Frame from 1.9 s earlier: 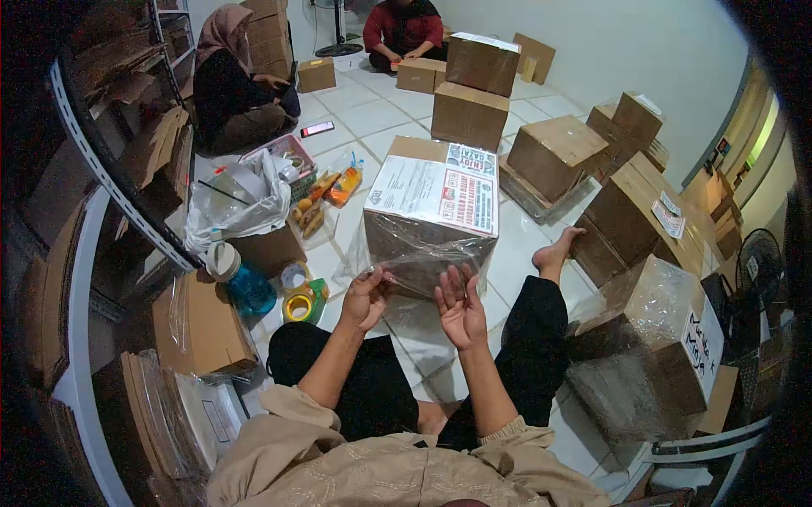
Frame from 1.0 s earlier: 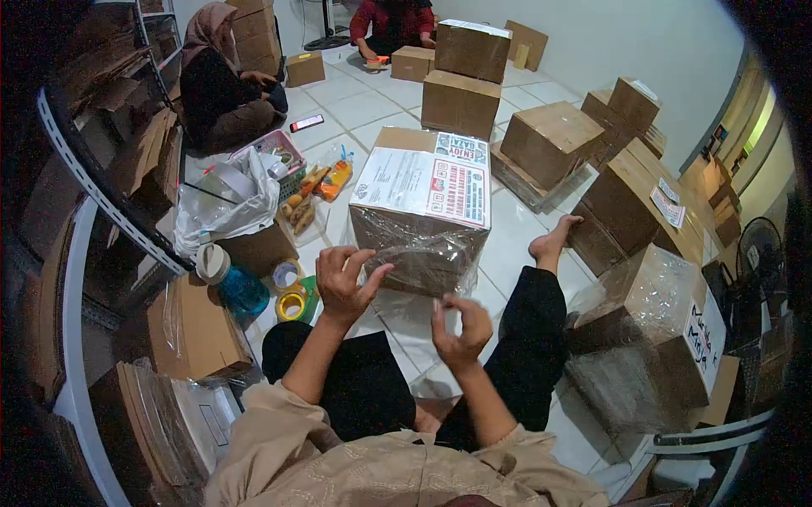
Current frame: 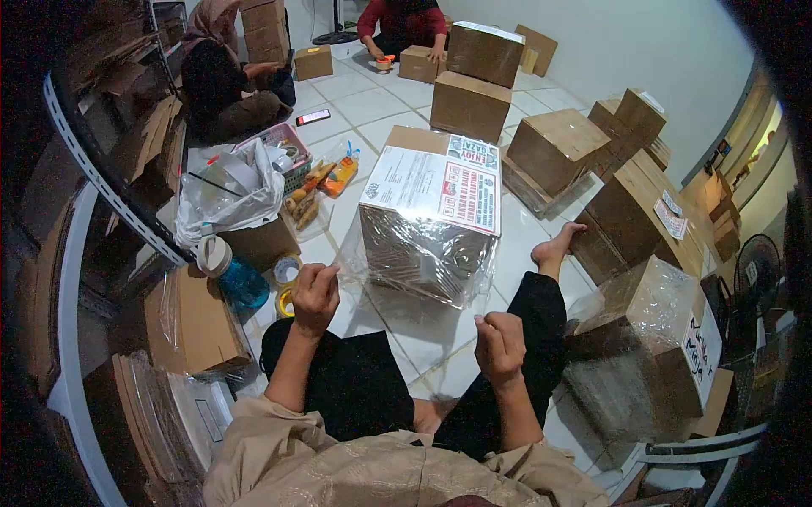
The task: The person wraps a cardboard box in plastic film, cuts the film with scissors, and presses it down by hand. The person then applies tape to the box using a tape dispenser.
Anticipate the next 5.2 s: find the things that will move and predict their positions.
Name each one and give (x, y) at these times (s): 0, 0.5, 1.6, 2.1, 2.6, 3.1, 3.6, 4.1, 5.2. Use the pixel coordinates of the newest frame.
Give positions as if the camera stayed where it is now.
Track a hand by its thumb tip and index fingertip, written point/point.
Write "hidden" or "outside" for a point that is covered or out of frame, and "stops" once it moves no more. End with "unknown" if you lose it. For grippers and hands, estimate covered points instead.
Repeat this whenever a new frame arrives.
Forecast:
left hand: (331, 276)/(336, 268) (344, 278)/(314, 255) (315, 283)/(312, 286) (446, 325)/(427, 315) (453, 336)/(448, 334) (448, 343)/(445, 340) (335, 273)/(313, 256) (375, 287)/(373, 280) (407, 303)/(401, 294)
right hand: (482, 323)/(482, 320) (458, 320)/(489, 306) (506, 311)/(510, 298) (479, 304)/(491, 306) (490, 318)/(494, 320) (496, 323)/(500, 325) (428, 269)/(410, 246) (402, 252)/(381, 232) (424, 205)/(394, 172)

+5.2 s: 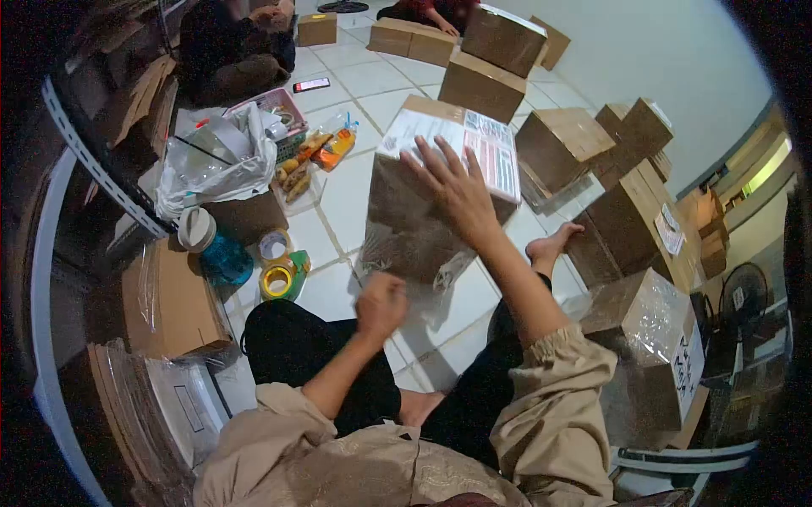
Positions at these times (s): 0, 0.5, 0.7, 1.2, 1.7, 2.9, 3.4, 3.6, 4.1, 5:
left hand: (404, 294)/(398, 283) (374, 281)/(375, 276) (395, 308)/(394, 302) (491, 235)/(470, 220) (486, 219)/(479, 207) (434, 169)/(432, 168) (441, 237)/(427, 237) (440, 248)/(433, 242) (440, 256)/(435, 245) (407, 244)/(403, 218)
right hand: (434, 191)/(408, 153) (450, 144)/(424, 111) (450, 149)/(425, 111) (448, 147)/(422, 112) (446, 148)/(423, 110) (447, 143)/(426, 108) (450, 135)/(432, 102) (453, 130)/(433, 103) (451, 152)/(432, 97) (448, 147)/(430, 98)

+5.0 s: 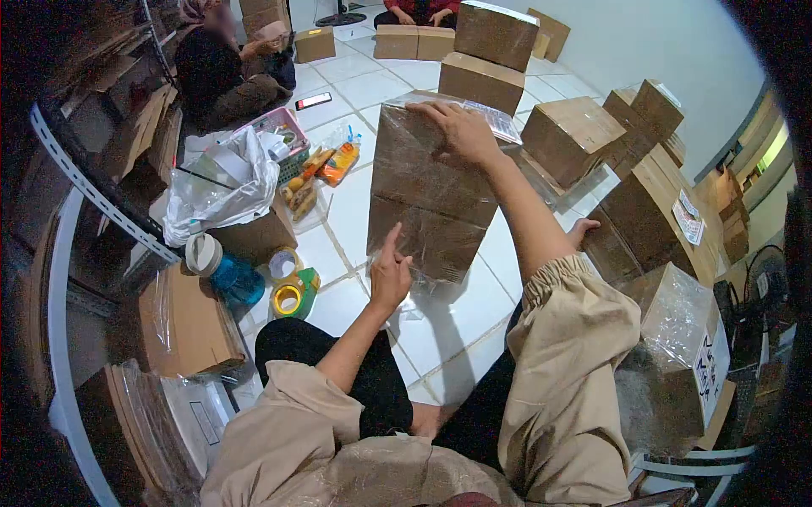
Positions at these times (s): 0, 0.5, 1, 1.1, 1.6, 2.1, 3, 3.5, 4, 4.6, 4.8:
green and yellow tape dispenser: (293, 295) (293, 295) (293, 295) (293, 295) (293, 295) (293, 295) (293, 295) (293, 295) (306, 283) (315, 337) (347, 363)
left hand: (407, 257)/(401, 231) (414, 251)/(417, 241) (411, 245)/(403, 246) (411, 249)/(402, 249) (378, 262)/(362, 262) (395, 295)/(391, 300) (427, 230)/(431, 219) (341, 204)/(342, 199) (307, 302)/(302, 287) (299, 326)/(296, 338) (334, 355)/(319, 357)
right hand: (440, 153)/(414, 104) (441, 155)/(412, 105) (421, 192)/(404, 175) (420, 200)/(407, 173) (424, 175)/(395, 147) (430, 184)/(397, 143) (399, 205)/(397, 150) unknown

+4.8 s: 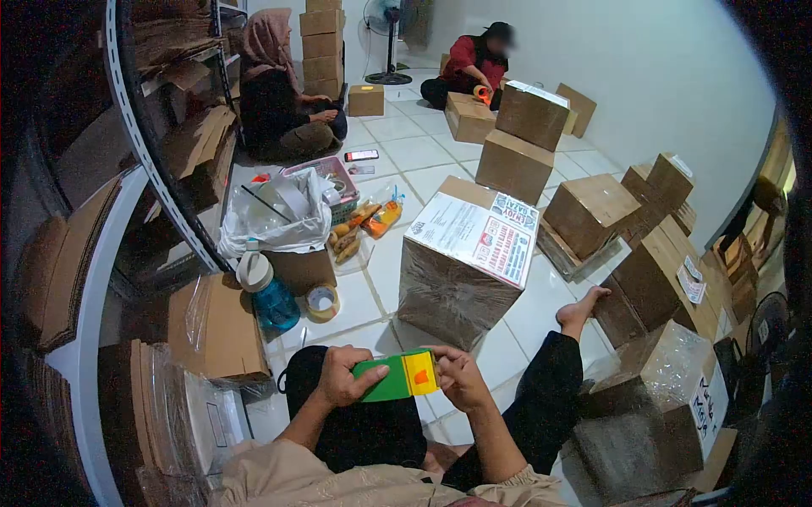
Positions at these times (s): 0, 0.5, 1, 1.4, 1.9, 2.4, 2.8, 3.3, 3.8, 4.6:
green and yellow tape dispenser: (397, 376) (403, 394) (407, 402) (404, 395) (424, 409) (432, 416) (441, 443) (447, 442) (413, 463) (436, 435)
left hand: (385, 370)/(367, 373) (396, 384)/(380, 386) (400, 390)/(385, 393) (398, 387)/(380, 388) (414, 402)/(392, 397) (425, 400)/(400, 407) (434, 421)/(410, 431) (444, 428)/(426, 436) (421, 447)/(400, 432) (428, 432)/(414, 420)
right hand: (442, 358)/(421, 349) (443, 385)/(421, 376) (434, 396)/(426, 391) (470, 389)/(461, 387) (455, 409)/(434, 399) (455, 423)/(448, 424) (469, 454)/(463, 452) (471, 437)/(465, 432) (527, 433)/(519, 437) (460, 434)/(452, 426)

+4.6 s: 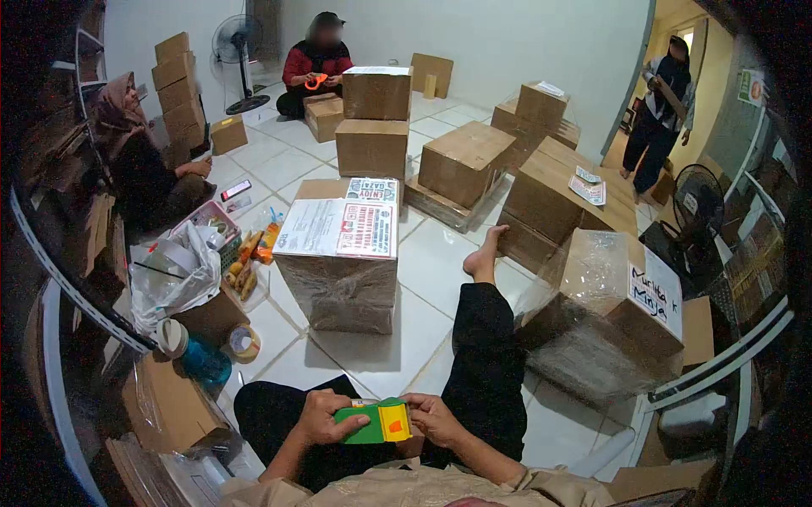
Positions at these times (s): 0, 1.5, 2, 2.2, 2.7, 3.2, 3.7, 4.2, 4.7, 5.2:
green and yellow tape dispenser: (374, 422) (359, 399) (380, 390) (345, 366) (368, 363) (373, 393) (355, 400) (317, 358) (323, 352) (326, 352)
left hand: (365, 422)/(349, 416) (355, 400)/(332, 394) (383, 383)/(356, 385) (376, 368)/(351, 371) (362, 357)/(350, 370) (364, 391)/(344, 394) (344, 404)/(328, 407) (306, 364)/(313, 377) (314, 357)/(320, 368) (317, 358)/(323, 368)
right hand: (401, 413)/(392, 408) (457, 391)/(458, 392) (416, 404)/(417, 398) (425, 408)/(424, 403) (513, 387)/(517, 372) (410, 381)/(401, 378) (383, 357)/(384, 362) (329, 247)/(337, 241) (336, 248)/(339, 239) (341, 255)/(333, 232)

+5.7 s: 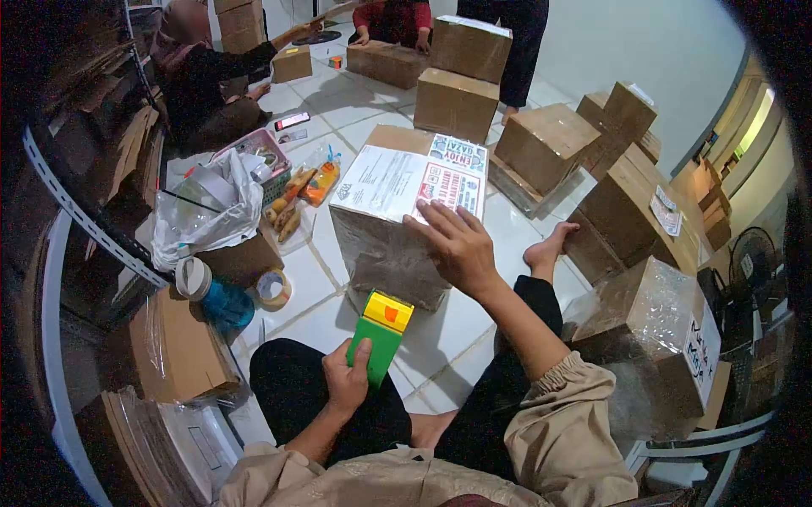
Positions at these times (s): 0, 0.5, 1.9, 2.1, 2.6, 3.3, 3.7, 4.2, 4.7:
film-wrapped cardboard box with printed labels: (406, 217) (416, 202) (420, 181) (420, 183) (421, 184) (417, 186) (417, 198) (408, 213) (415, 215)
green and yellow tape dispenser: (377, 336) (414, 243) (398, 286) (397, 284) (371, 295) (316, 279) (316, 279) (316, 279) hidden
left hand: (366, 339)/(366, 351) (394, 252)/(392, 264) (388, 283)/(382, 300) (384, 275)/(373, 294) (362, 272)/(346, 288) (359, 254)/(381, 262) (327, 251)/(337, 251) (323, 178)/(335, 182) (350, 166)/(365, 173)
right hand: (436, 244)/(411, 216) (446, 174)/(439, 138) (455, 113)/(451, 97) (449, 116)/(453, 99) (445, 124)/(451, 103) (445, 125)/(451, 106) (435, 156)/(449, 122) (416, 233)/(427, 193) (476, 204)/(472, 189)

